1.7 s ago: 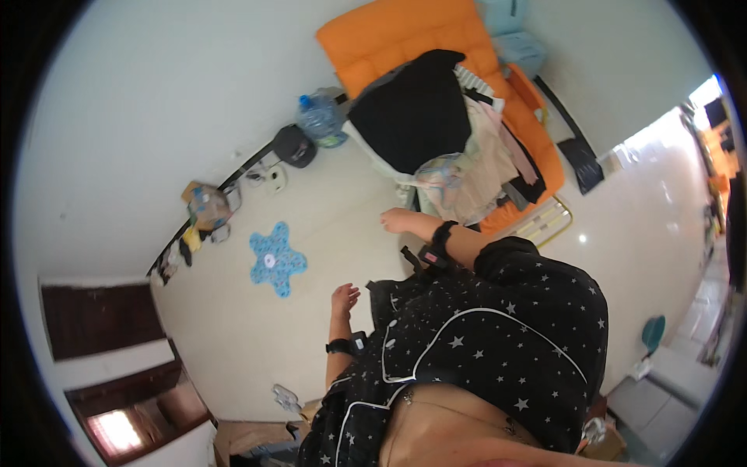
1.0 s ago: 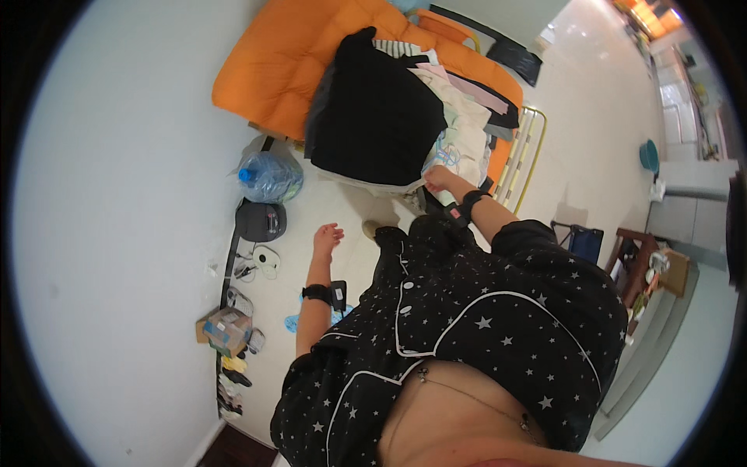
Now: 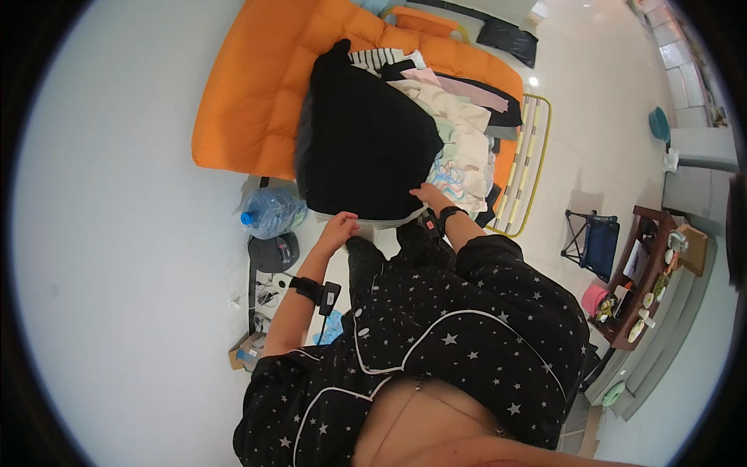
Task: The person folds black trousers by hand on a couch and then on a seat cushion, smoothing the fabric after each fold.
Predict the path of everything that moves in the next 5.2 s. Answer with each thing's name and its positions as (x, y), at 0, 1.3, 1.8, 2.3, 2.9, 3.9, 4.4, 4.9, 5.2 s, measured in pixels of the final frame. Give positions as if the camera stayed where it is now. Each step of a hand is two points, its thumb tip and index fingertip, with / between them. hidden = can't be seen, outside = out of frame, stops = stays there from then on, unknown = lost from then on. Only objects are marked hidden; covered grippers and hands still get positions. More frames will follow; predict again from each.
black trousers: (368, 142) (324, 152) (328, 156) (312, 159) (318, 153) (312, 166) (323, 167) (310, 169) (287, 184)
blue plastic hanger: hidden (368, 175) (380, 166) (337, 128) (427, 153) hidden hidden hidden hidden
left hand: (350, 218)/(354, 216) (328, 218)/(331, 219) (354, 229)/(344, 220) (296, 218)/(287, 220) (324, 223)/(308, 219) (311, 244)/(313, 232) (324, 259)/(328, 257) (310, 257)/(309, 238) (249, 225)/(248, 216)
right hand: (406, 187)/(414, 181) (353, 183)/(355, 186) (378, 160)/(378, 161) (363, 148)/(357, 151) (415, 144)/(412, 146) (345, 187)/(340, 165) (351, 210)/(319, 185) (330, 179)/(333, 171) (333, 180)/(294, 144)

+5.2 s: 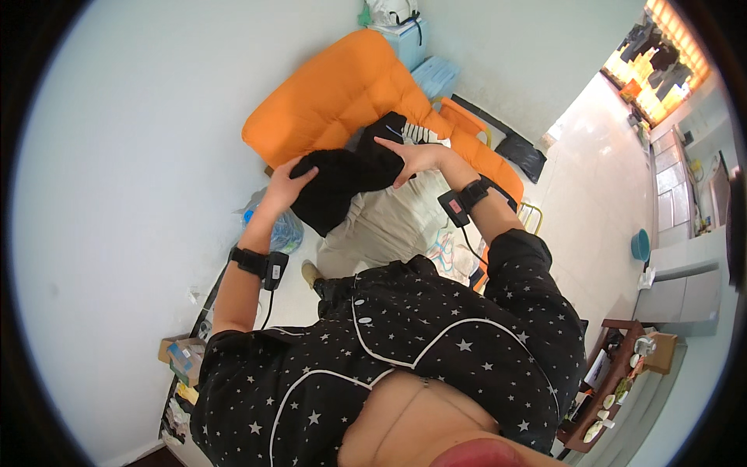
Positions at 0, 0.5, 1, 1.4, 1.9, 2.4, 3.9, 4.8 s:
black trousers: (344, 175) (330, 120) (344, 179) (315, 159) (272, 131) (274, 106) (365, 191) (375, 180)
left hand: (317, 168)/(316, 165) (264, 88)/(265, 81) (350, 192)/(347, 182) (304, 168)/(307, 163) (248, 141)/(257, 137) (253, 126)/(265, 114) (336, 157)/(337, 158) (344, 149)/(348, 144)
right hand: (395, 180)/(378, 141) (375, 83)/(371, 47) (350, 183)/(341, 169) (354, 221)/(358, 172) (298, 141)/(298, 133) (303, 82)/(302, 74) (384, 185)/(395, 173) (432, 178)/(440, 171)

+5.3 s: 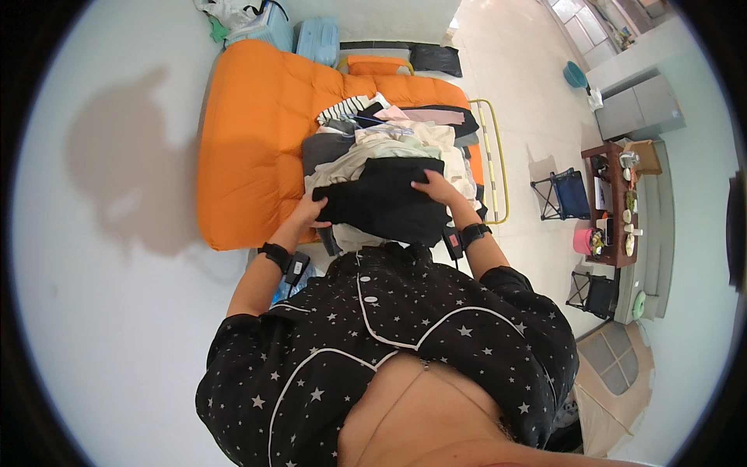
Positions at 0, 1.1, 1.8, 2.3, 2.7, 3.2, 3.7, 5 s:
black trousers: (383, 203) (341, 124) (350, 160) (354, 179) (358, 185) (378, 223) (383, 231) (374, 122)
left hand: (328, 197)/(328, 192) (311, 143)/(295, 141) (317, 219)/(320, 209) (323, 247)/(336, 231) (326, 251)/(343, 234) (356, 300)/(371, 285) (369, 304)/(370, 295) (288, 82)/(312, 59)
right hand: (412, 184)/(416, 176) (403, 142)/(409, 132) (404, 211)/(401, 203) (408, 237)/(393, 229) (408, 237)/(396, 228) (430, 279)/(421, 274) (439, 292)/(430, 286) (484, 68)/(482, 58)

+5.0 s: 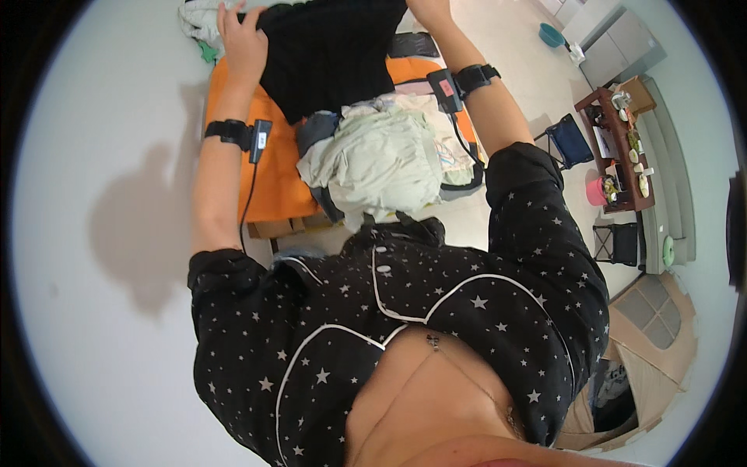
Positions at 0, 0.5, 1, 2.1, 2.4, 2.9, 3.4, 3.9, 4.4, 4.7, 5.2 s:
black trousers: (327, 53) (367, 160) (374, 193) (349, 144) (353, 162) (352, 165) (360, 159) (356, 166) (362, 166) (364, 170) (357, 161)
left hand: (254, 33)/(267, 12) (316, 217)/(328, 196) (350, 273)/(357, 263) (308, 120)/(302, 112) (317, 181)/(309, 176) (324, 206)/(323, 214) (275, 212)/(279, 215) (293, 222)/(300, 224) (274, 233)/(282, 230) (307, 234)/(307, 237) (326, 198)/(316, 193)
right hand: outside (449, 163)/(441, 156) (428, 243)/(426, 231) (388, 108)/(392, 94) (393, 167)/(407, 155) (421, 178)/(444, 176) (455, 154)/(448, 157) (430, 179)/(436, 186) (469, 164)/(477, 159) (440, 163)/(447, 153) (338, 151)/(340, 133)

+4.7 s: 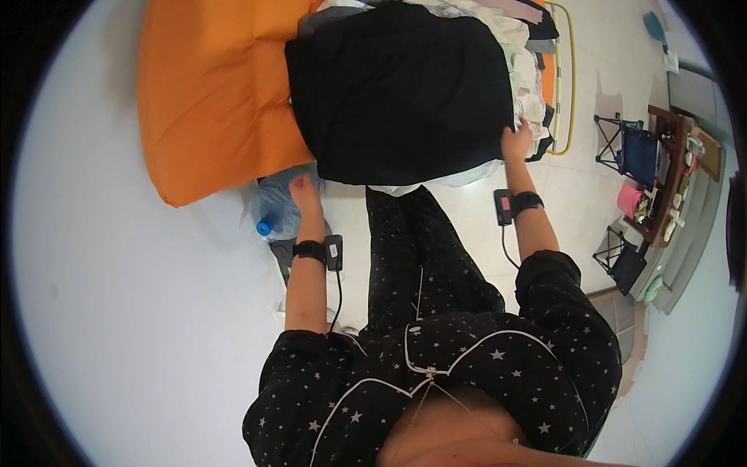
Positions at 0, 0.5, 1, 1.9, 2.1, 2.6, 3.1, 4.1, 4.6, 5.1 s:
black trousers: (403, 96) (400, 97) (398, 97) (392, 94) (392, 99) (390, 101) (381, 101) (388, 100) (384, 101) (381, 105)
left hand: (309, 172)/(308, 174) (342, 134)/(328, 122) (344, 139)/(330, 124) (341, 148)/(336, 143) (342, 147)/(340, 147) (356, 158)/(351, 155) (364, 171)/(346, 156) (332, 176)/(324, 173) (324, 171)/(320, 175) (342, 186)/(334, 185)
right hand: (508, 128)/(521, 119) (374, 77)/(385, 50) (374, 80)/(383, 53) (373, 47)/(372, 34) (363, 65)/(371, 48) (372, 42)/(376, 22) (339, 28)/(340, 19) (349, 44)/(356, 22) (361, 54)/(364, 43) (339, 45)/(338, 30)

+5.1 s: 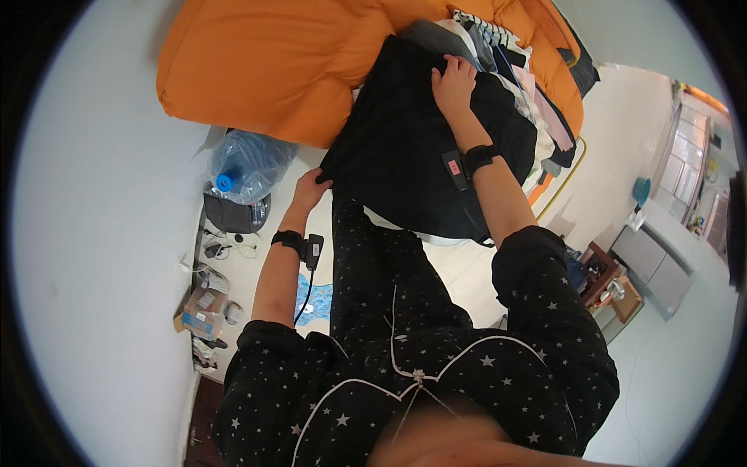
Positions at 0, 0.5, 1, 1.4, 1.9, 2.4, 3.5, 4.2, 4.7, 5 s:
black trousers: (423, 140) (412, 140) (424, 136) (442, 145) (446, 140) (458, 153) (479, 357) (474, 368) (498, 342) (514, 310)
left hand: (332, 181)/(323, 174) (328, 181)/(323, 187) (321, 167)/(315, 158) (398, 115)/(399, 106) (421, 101)/(413, 84) (398, 217)/(390, 182) (496, 354)/(502, 336) (503, 348)/(510, 335) (506, 317)/(513, 305) (498, 288)/(504, 277)
right hand: (434, 69)/(444, 57) (418, 48)/(420, 37) (479, 93)/(482, 81) (495, 132)/(504, 121) (496, 139)/(506, 136) (455, 220)/(465, 209) (477, 386)/(477, 386) (473, 394)/(469, 399) (495, 369)/(493, 374) (527, 339)/(528, 343)

